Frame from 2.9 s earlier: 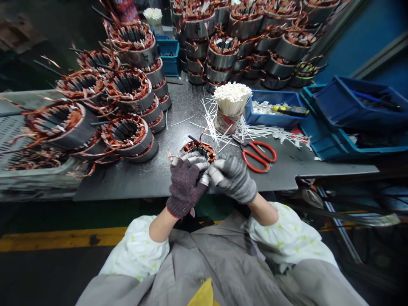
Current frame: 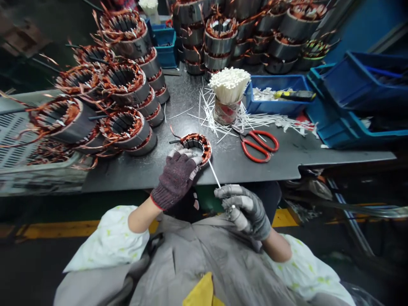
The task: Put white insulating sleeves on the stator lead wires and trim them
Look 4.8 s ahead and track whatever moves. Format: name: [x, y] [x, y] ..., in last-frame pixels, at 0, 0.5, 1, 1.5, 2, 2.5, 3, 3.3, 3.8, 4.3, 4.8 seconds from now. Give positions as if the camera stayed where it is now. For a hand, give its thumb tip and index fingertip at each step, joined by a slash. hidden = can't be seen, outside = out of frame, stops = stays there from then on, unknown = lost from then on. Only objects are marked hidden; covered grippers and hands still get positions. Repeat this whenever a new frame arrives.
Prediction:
white insulating sleeve: [215, 174] [207, 178] [208, 179] [202, 171] [204, 163] [201, 163] [201, 167] [202, 168] [201, 168] [195, 170] [201, 165]
left hand: [195, 168]/[200, 160] [196, 168]/[201, 160] [196, 168]/[200, 160] [196, 168]/[200, 160] [200, 164]/[202, 159] [199, 166]/[201, 159] [199, 167]/[202, 160] [198, 167]/[201, 160] [199, 170]/[203, 161] [197, 168]/[200, 160] [201, 176]/[204, 171]
right hand: [231, 209]/[223, 210] [219, 198]/[212, 201] [221, 201]/[215, 203] [210, 184]/[203, 185] [209, 166]/[210, 166] [206, 166]/[206, 165] [209, 169]/[208, 167] [212, 167]/[209, 165] [203, 168]/[201, 165] [205, 168]/[207, 174] [207, 169]/[205, 174]

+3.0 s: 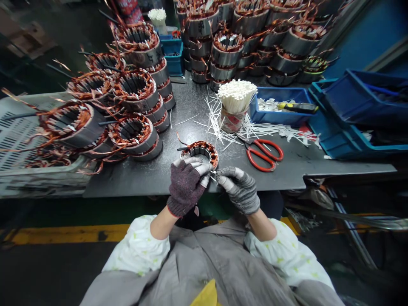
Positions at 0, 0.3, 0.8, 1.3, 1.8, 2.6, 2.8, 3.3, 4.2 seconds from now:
thin copper-wound stator: [200, 157] [201, 158] [200, 158] [199, 158] [208, 165] [206, 163] [208, 161] [206, 159] [201, 159]
red-handled scissors: [260, 150] [260, 150] [260, 150] [260, 150] [260, 150] [273, 155] [280, 157] [238, 171] [238, 177]
white insulating sleeve: [214, 176] [214, 177] [212, 176] [210, 180] [216, 175] [214, 164] [214, 164] [205, 155] [204, 157]
left hand: [208, 175]/[211, 168] [207, 175]/[210, 167] [207, 177]/[212, 169] [205, 176]/[208, 168] [209, 184]/[212, 179] [185, 174]/[183, 161] [205, 177]/[205, 171] [202, 170]/[202, 169] [160, 176]/[161, 169]
right hand: [218, 177]/[216, 175] [220, 175]/[218, 173] [211, 175]/[209, 172] [215, 176]/[216, 182] [217, 178]/[214, 183] [264, 161]/[262, 153] [267, 162]/[267, 155] [229, 178]/[238, 163] [231, 186]/[240, 173]

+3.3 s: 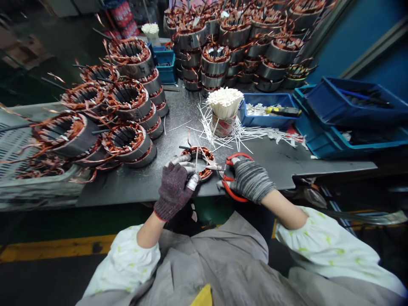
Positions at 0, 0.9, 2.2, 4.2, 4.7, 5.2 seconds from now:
thin copper-wound stator: [198, 164] [193, 164] [170, 139] hidden hidden [12, 153]
left hand: [194, 175]/[194, 173] [153, 182]/[154, 175] [138, 203]/[136, 191] unknown
right hand: [222, 182]/[230, 167] [224, 189]/[232, 176] [168, 156]/[172, 147] unknown

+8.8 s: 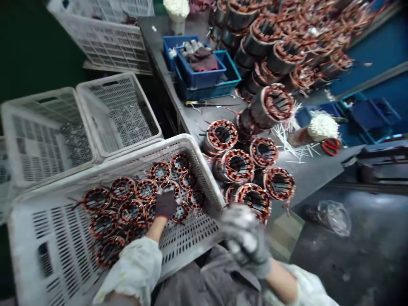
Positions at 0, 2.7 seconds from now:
left hand: [180, 196]/[176, 189] [202, 194]/[197, 186]
right hand: [230, 238]/[220, 230] [241, 262]/[231, 236]

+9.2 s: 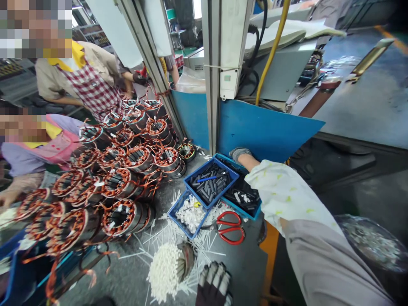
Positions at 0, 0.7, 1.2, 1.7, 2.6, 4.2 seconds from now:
blue bin of black sleeves: [211, 181] [211, 181] [211, 181] [211, 185] [213, 166] hidden
teal plastic bin: [239, 192] [239, 193] [239, 194] [245, 194] [246, 197] hidden

